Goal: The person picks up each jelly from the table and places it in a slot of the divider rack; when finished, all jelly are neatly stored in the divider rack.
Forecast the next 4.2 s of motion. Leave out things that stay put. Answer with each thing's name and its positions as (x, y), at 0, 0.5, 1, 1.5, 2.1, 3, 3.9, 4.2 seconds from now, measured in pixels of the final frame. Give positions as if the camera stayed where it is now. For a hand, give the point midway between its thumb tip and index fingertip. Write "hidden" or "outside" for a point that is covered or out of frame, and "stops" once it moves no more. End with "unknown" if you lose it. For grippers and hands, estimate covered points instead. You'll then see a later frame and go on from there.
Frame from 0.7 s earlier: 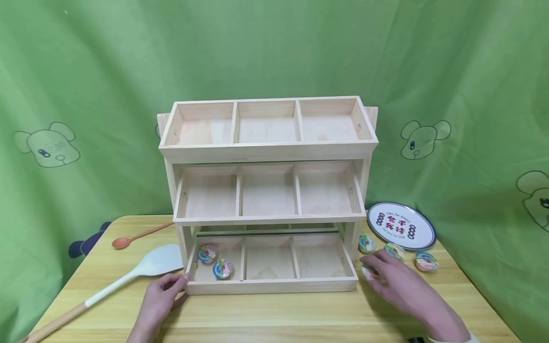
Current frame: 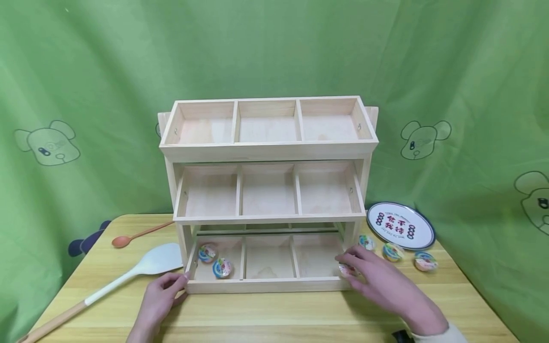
small jelly cup with colorful lid: (345, 270) (331, 269) (317, 267) (302, 264) (286, 259) (272, 256) (256, 254) (255, 254)
right hand: (352, 265) (339, 266) (325, 264) (309, 261) (294, 255) (280, 253) (266, 252) (264, 253)

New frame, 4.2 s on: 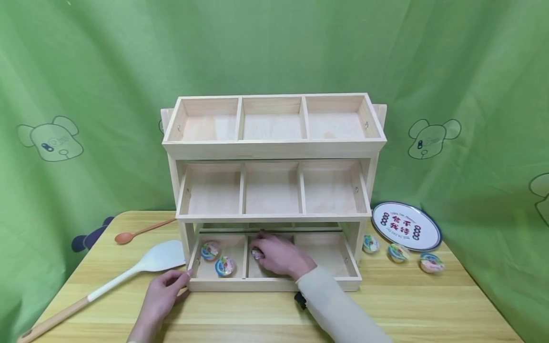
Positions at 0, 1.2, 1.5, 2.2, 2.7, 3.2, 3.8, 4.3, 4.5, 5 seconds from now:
right hand: (267, 252) (292, 250) (303, 253) (326, 259) (343, 263) (358, 264) (381, 264) (403, 264) (410, 262) (433, 258)

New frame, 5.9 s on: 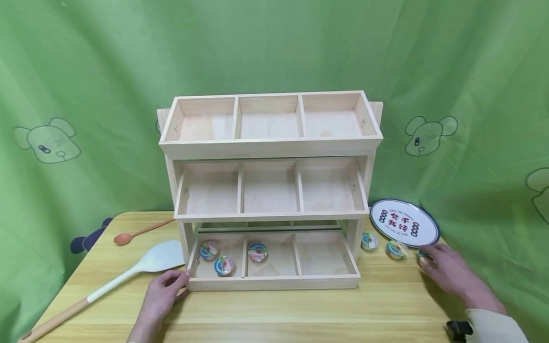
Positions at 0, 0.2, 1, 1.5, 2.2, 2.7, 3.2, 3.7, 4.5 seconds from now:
pink jelly cup with colorful lid: (426, 257) (427, 259) (421, 268) (414, 271) (400, 274) (391, 274) (379, 271) (362, 270) (337, 264)
right hand: (431, 253) (431, 255) (423, 263) (415, 268) (401, 269) (394, 269) (382, 267) (367, 265) (342, 262)

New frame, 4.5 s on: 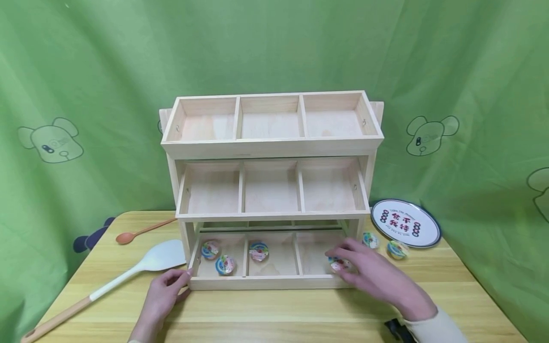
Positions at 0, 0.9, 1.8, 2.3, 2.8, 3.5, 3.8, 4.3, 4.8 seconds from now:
pink jelly cup with colorful lid: (338, 263) (313, 262) (292, 259) (285, 260) (280, 262) stops
right hand: (343, 261) (318, 259) (299, 257) (292, 257) (288, 261) (286, 261) (287, 260) (301, 258) (319, 259)

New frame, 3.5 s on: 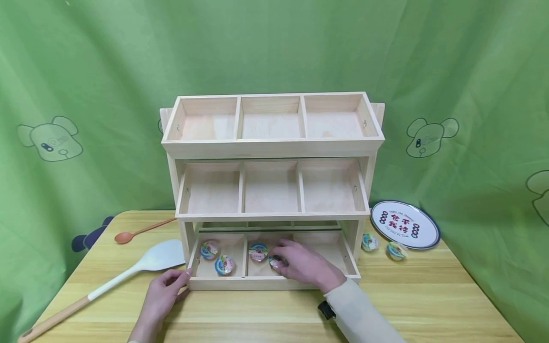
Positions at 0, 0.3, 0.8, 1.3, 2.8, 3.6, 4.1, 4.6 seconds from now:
right hand: (286, 262) (287, 261) (301, 259) (318, 260) (356, 264) (387, 251) (398, 247) (398, 249)

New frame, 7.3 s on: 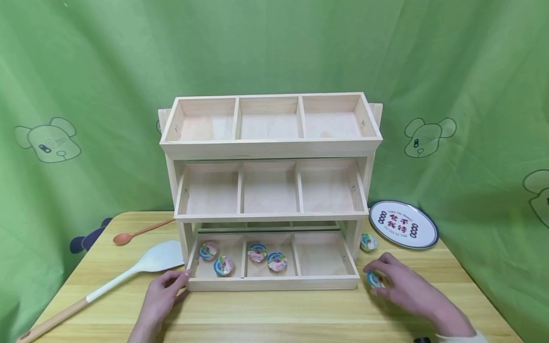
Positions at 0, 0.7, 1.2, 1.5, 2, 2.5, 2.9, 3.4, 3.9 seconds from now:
yellow jelly cup with colorful lid: (377, 279) (362, 278) (354, 278) (349, 275) (338, 264) (329, 258) (320, 253) (309, 250) (307, 249)
right hand: (379, 278) (365, 279) (356, 277) (353, 275) (343, 265) (333, 260) (324, 253) (314, 248) (312, 250)

